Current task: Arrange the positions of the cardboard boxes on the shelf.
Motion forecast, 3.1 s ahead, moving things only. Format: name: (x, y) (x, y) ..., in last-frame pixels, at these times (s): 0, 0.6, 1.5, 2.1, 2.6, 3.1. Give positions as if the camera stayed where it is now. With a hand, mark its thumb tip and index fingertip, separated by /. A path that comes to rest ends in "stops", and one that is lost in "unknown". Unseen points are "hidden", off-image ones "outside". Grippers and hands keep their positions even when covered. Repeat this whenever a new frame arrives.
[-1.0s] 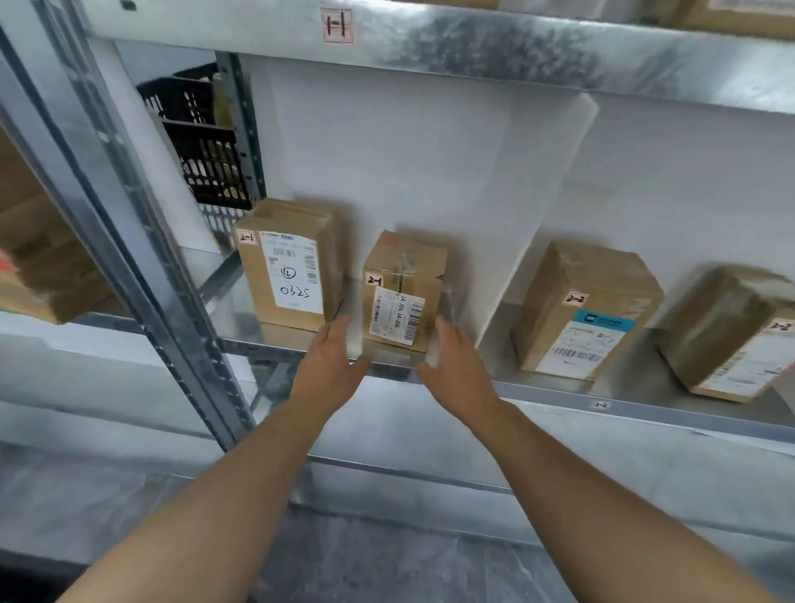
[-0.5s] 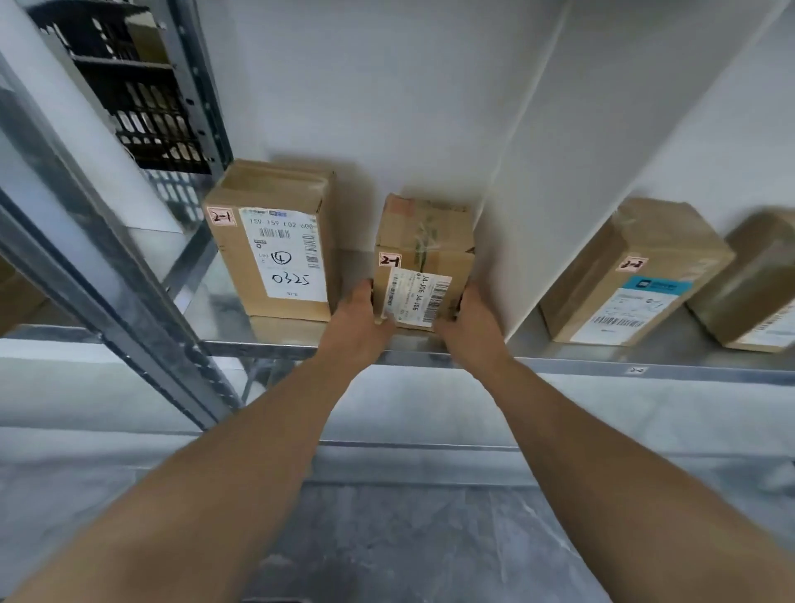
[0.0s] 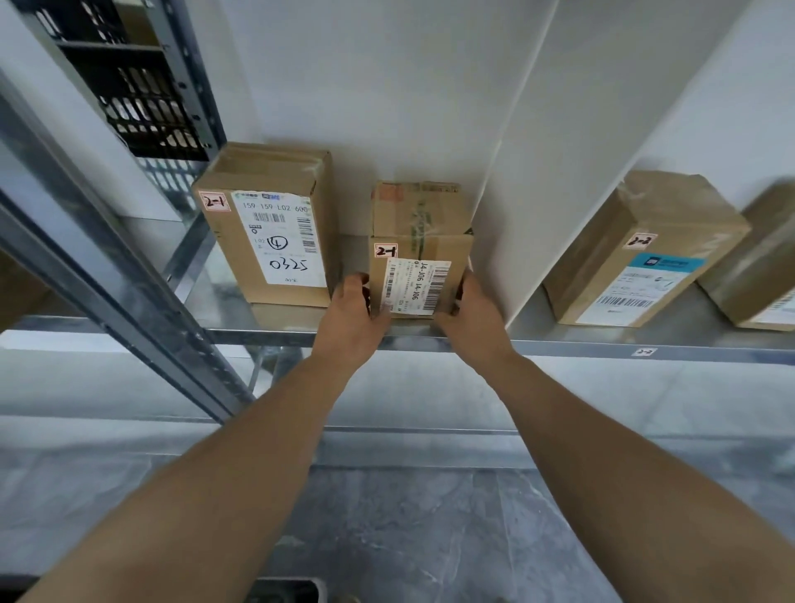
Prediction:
left hand: (387, 310)/(371, 284) (259, 302)/(229, 257) (252, 301)/(242, 271) (252, 317)/(223, 283) (378, 303)/(351, 262) (389, 304)/(379, 287)
right hand: (433, 309)/(444, 278) (338, 331)/(343, 288) (324, 301)/(319, 267) (328, 327)/(333, 297) (436, 306)/(463, 271) (444, 307)/(448, 274)

